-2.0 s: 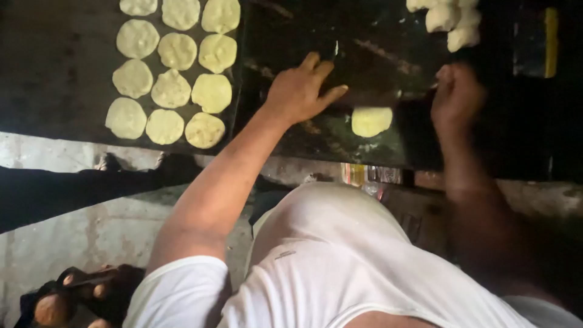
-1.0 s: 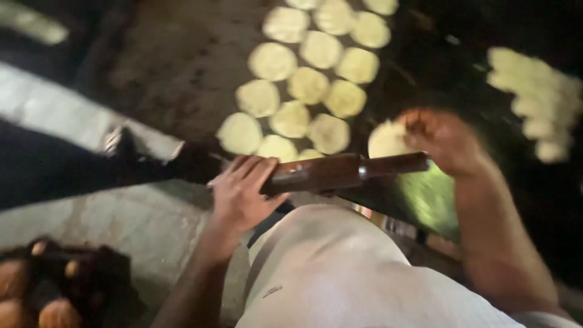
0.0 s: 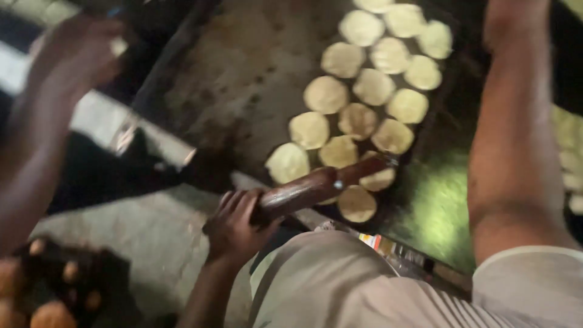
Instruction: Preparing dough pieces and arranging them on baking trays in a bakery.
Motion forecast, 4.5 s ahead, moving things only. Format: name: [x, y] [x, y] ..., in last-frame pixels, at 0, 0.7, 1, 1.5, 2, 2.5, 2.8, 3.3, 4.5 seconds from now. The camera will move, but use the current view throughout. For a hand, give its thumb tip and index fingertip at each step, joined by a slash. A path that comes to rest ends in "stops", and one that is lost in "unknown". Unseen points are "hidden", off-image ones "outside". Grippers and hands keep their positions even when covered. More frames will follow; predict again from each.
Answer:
dark wooden rolling pin: [296, 194] [397, 193] [428, 205] [471, 193] [498, 211] [454, 262] [391, 256] [304, 248] [326, 222]
pale dough piece: [577, 204] [513, 223] [510, 228] [504, 235] [505, 240] [491, 237] [485, 244] [243, 131] [249, 164]
pale dough piece: hidden [569, 171] [569, 171] [569, 171] [569, 171] [569, 171] [569, 171] hidden [550, 162]
left hand: [279, 216]/[261, 192] [379, 211]/[373, 182] [409, 224]/[403, 196] [450, 211]/[449, 184] [494, 217]/[486, 185] [413, 254]/[447, 231] [355, 267]/[362, 231] [274, 266]/[256, 237] [309, 239]/[293, 214]

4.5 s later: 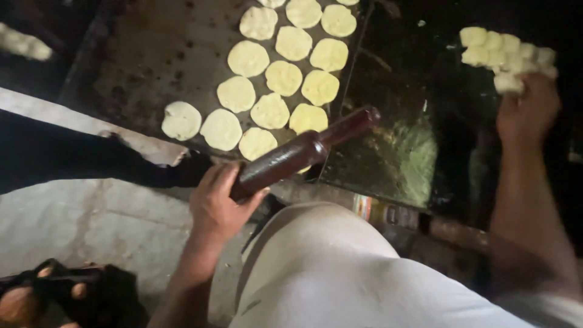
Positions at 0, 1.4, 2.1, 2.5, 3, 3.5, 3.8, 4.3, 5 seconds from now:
dark wooden rolling pin: [278, 165] [451, 151] [372, 204] [295, 197] [266, 193] [276, 180] [297, 173] [374, 158] [465, 164]
pale dough piece: [508, 84] [461, 174] [451, 191] [283, 104] [214, 98] [217, 103] stops
pale dough piece: hidden hidden hidden hidden hidden [501, 41] [463, 132] [462, 179] [489, 187]
left hand: [264, 186]/[242, 161] [446, 151]/[432, 124] [340, 221]/[339, 185] [268, 221]/[246, 189] [251, 219]/[229, 196] [260, 204]/[239, 182] [280, 195]/[258, 170] [356, 180]/[341, 151] [462, 164]/[443, 139]
right hand: [506, 102]/[516, 89] [520, 151]/[514, 152] [471, 199]/[465, 188] [278, 112]/[270, 103] [228, 115]/[222, 104] [493, 62]/[508, 38] [461, 126]/[464, 111] [447, 188]/[454, 169] [530, 163]/[527, 164]

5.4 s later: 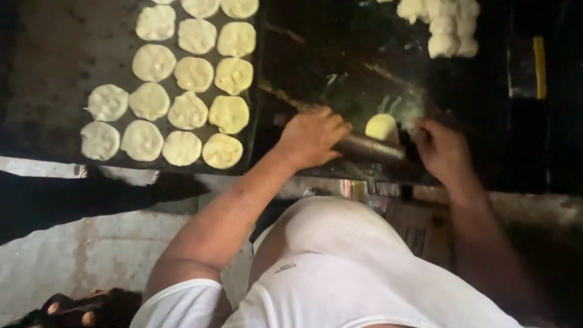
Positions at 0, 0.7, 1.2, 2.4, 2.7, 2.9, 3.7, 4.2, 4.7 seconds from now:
dark wooden rolling pin: [355, 145] [171, 192] [157, 197] [191, 167] [248, 163] [285, 147] [367, 165] [288, 196] [163, 211]
pale dough piece: [382, 128] [229, 125] [107, 86] stops
pale dough piece: hidden hidden hidden hidden [370, 169] [373, 165] [393, 150] [385, 163] [96, 56]
left hand: [337, 155]/[344, 124] [163, 220]/[137, 189] [153, 231]/[123, 209] [185, 193]/[158, 171] [237, 186]/[214, 161] [274, 171]/[252, 145] [354, 168]/[353, 133] [264, 214]/[262, 180] [155, 235]/[128, 207]
right hand: [417, 133]/[417, 121] [240, 113]/[245, 104] [123, 84]/[111, 66] [301, 153]/[295, 126] [353, 178]/[356, 153] [354, 185]/[371, 150] [442, 156]/[439, 156] [401, 158]/[402, 157] [129, 65]/[112, 48]

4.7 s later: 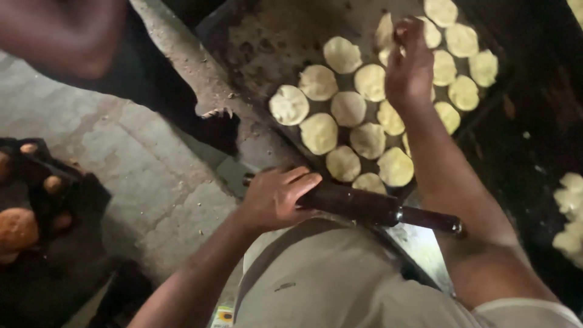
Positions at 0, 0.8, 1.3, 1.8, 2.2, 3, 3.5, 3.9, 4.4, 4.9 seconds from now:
dark wooden rolling pin: [350, 203] [324, 181] [372, 181] [435, 218] [479, 237] [462, 276] [390, 216] [343, 192] [349, 169] [464, 201]
pale dough piece: hidden hidden [498, 230] [493, 278] [493, 282] [475, 266] [457, 229] outside [408, 10] [408, 10]
pale dough piece: hidden hidden hidden hidden hidden hidden hidden hidden outside [507, 278]
left hand: [319, 214]/[318, 175] [305, 197]/[297, 164] [350, 196]/[346, 166] [407, 229]/[410, 200] [449, 245]/[462, 220] [431, 260]/[463, 253] [354, 222]/[359, 187] [307, 215]/[308, 182] [320, 186]/[319, 152] [440, 208]/[446, 177]
right hand: [392, 56]/[397, 35] [495, 116]/[503, 98] [501, 225]/[509, 211] [479, 278]/[497, 263] [466, 300]/[484, 283] [492, 266]/[498, 262] [476, 224]/[469, 213] [417, 17]/outside [552, 171]/[573, 153] [497, 282]/[528, 270]

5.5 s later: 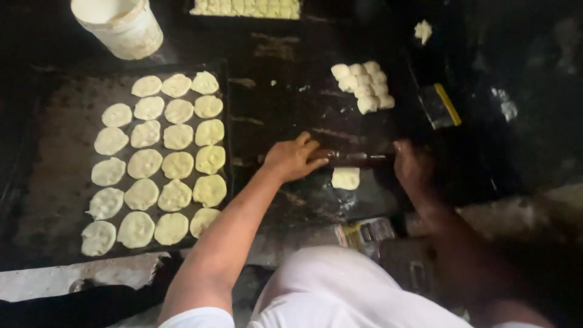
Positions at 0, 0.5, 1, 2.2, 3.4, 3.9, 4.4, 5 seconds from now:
dark wooden rolling pin: [337, 159] [322, 213] [167, 261] [159, 257] [336, 172] [305, 247] [193, 292] outside
pale dough piece: [345, 179] [351, 187] [260, 177] [124, 121] stops
pale dough piece: hidden hidden hidden [327, 74] [343, 192] [345, 200] [257, 212] [90, 263]
left hand: [327, 166]/[316, 145] [293, 219]/[302, 192] [159, 289]/[133, 266] [150, 285]/[125, 270] [319, 178]/[308, 154] [279, 261]/[281, 229] [186, 316]/[158, 294] outside
right hand: [398, 151]/[399, 153] [367, 176]/[372, 170] [279, 163]/[275, 153] [311, 106]/[309, 86] [396, 148]/[395, 149] [356, 193]/[356, 179] [270, 201]/[263, 193] [98, 272]/[79, 260]

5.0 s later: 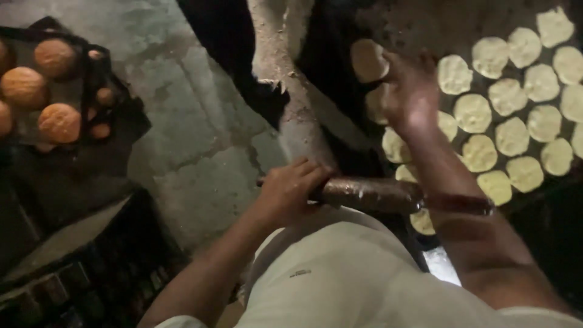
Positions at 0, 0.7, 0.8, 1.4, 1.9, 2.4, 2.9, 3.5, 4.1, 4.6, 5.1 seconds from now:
dark wooden rolling pin: [369, 194] [449, 220] [469, 231] [549, 303] [538, 317] [492, 320] [410, 235] [326, 195] [333, 194] [344, 202] [456, 263]
pale dough piece: [368, 60] [355, 77] stops
pale dough piece: hidden outside outside outside outside outside [411, 148] [335, 48] stops
left hand: [320, 205]/[330, 172] [423, 228]/[434, 199] [440, 237]/[455, 206] [518, 299]/[547, 279] [545, 320]/[568, 297] [451, 293]/[494, 287] [367, 235]/[375, 201] [294, 213]/[291, 179] [297, 207]/[298, 176] [330, 220]/[323, 191] [434, 266]/[452, 243]
right hand: [373, 83]/[378, 51] outside outside outside outside outside [439, 147]/[442, 134] [354, 64]/[368, 56] [367, 79]/[362, 69] [543, 193]/[540, 186] outside

